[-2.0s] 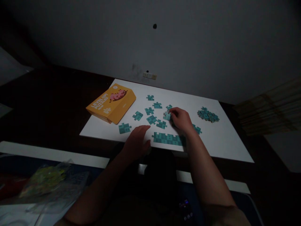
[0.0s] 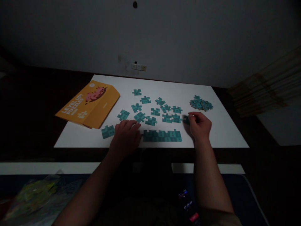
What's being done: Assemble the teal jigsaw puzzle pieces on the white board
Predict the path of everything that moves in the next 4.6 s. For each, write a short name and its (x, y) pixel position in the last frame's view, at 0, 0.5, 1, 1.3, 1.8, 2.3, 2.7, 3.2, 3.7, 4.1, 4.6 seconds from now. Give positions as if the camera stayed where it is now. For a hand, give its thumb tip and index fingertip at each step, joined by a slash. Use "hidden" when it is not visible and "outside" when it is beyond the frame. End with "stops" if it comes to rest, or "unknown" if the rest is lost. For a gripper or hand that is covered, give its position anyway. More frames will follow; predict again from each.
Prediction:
left hand: (137, 131)/(140, 127) (138, 132)/(139, 131) (139, 134)/(142, 134) (139, 134)/(142, 135) stops

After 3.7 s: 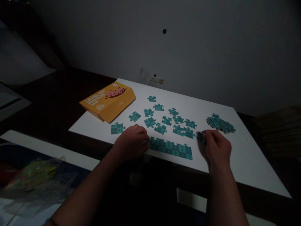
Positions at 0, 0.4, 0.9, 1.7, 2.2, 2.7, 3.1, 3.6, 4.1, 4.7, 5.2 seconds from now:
left hand: (145, 142)/(147, 142) (145, 141)/(148, 142) (146, 141)/(147, 142) (146, 141)/(148, 142) (144, 142)/(147, 143) (142, 142)/(147, 141) (142, 141)/(147, 141) (142, 139)/(149, 133) (140, 137)/(146, 132) (140, 136)/(144, 135) (141, 135)/(145, 134)
right hand: (205, 132)/(202, 134) (205, 132)/(202, 134) (203, 133)/(201, 134) (205, 133)/(203, 134) (206, 133)/(203, 133) (206, 132)/(203, 133) (206, 130)/(203, 133) (208, 131)/(208, 130) (207, 131)/(204, 131) (206, 131)/(203, 131) (206, 131)/(202, 130)

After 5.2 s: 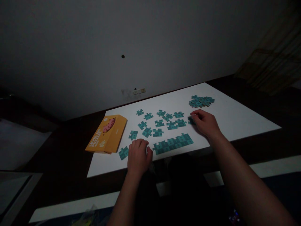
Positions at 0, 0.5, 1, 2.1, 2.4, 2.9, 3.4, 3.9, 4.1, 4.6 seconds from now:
left hand: (146, 148)/(149, 145) (146, 147)/(148, 144) (146, 147)/(148, 144) (137, 129)/(146, 123) (138, 129)/(141, 122) (143, 131)/(147, 123) (158, 137)/(161, 130) (164, 132)/(167, 124) (168, 128)/(171, 120) (167, 126)/(170, 120)

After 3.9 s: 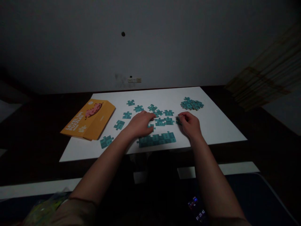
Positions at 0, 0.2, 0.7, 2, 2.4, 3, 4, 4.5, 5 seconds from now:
left hand: (151, 128)/(156, 120) (156, 124)/(160, 117) (155, 122)/(160, 117) (160, 126)/(165, 120) (166, 125)/(170, 118) (175, 125)/(180, 116) (168, 120)/(169, 109) (168, 116)/(171, 106) (160, 117)/(162, 108)

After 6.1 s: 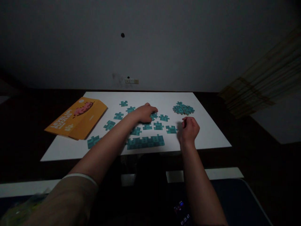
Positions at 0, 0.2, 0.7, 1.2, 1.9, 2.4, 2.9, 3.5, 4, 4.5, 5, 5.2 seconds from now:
teal jigsaw piece: hidden hidden (139, 121) (139, 121) (139, 121) (139, 121) (130, 124) (131, 125) (130, 125) (130, 125) (106, 123) (101, 126)
teal jigsaw piece: hidden hidden (144, 110) (152, 109) (143, 109) stops
teal jigsaw piece: (154, 116) (151, 115) (139, 120) stops
left hand: (149, 119)/(157, 113) (149, 119)/(153, 110) (142, 112)/(146, 106) (147, 119)/(154, 111) (133, 124)/(140, 110) (118, 130)/(125, 117) (124, 130)/(130, 118) (124, 133)/(130, 121) (128, 129)/(132, 119) (127, 130)/(134, 121) (105, 120)/(110, 116) (101, 123)/(108, 119)
right hand: (187, 118)/(183, 121) (186, 118)/(182, 120) (185, 117)/(182, 121) (185, 118)/(181, 121) (186, 117)/(182, 121) (185, 117)/(183, 122) (185, 117)/(182, 121) (184, 118)/(182, 121) (183, 117)/(181, 121) (183, 117)/(181, 121) (181, 120)/(180, 121) (181, 121)/(180, 121)

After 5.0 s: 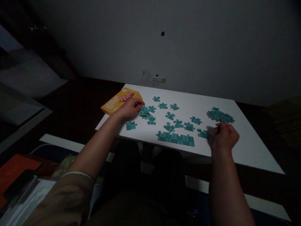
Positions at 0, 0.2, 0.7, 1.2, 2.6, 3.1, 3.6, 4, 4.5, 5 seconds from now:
orange puzzle box: (120, 100) (120, 100) (120, 100) (125, 101) (127, 94) stops
teal jigsaw piece: (144, 112) (140, 113) (136, 116) stops
left hand: (141, 109)/(145, 106) (137, 110)/(142, 109) (134, 114)/(139, 113) (126, 110)/(120, 96) (135, 129)/(136, 116) (136, 128)/(138, 120) (140, 129)/(140, 118) (140, 129)/(139, 118) stops

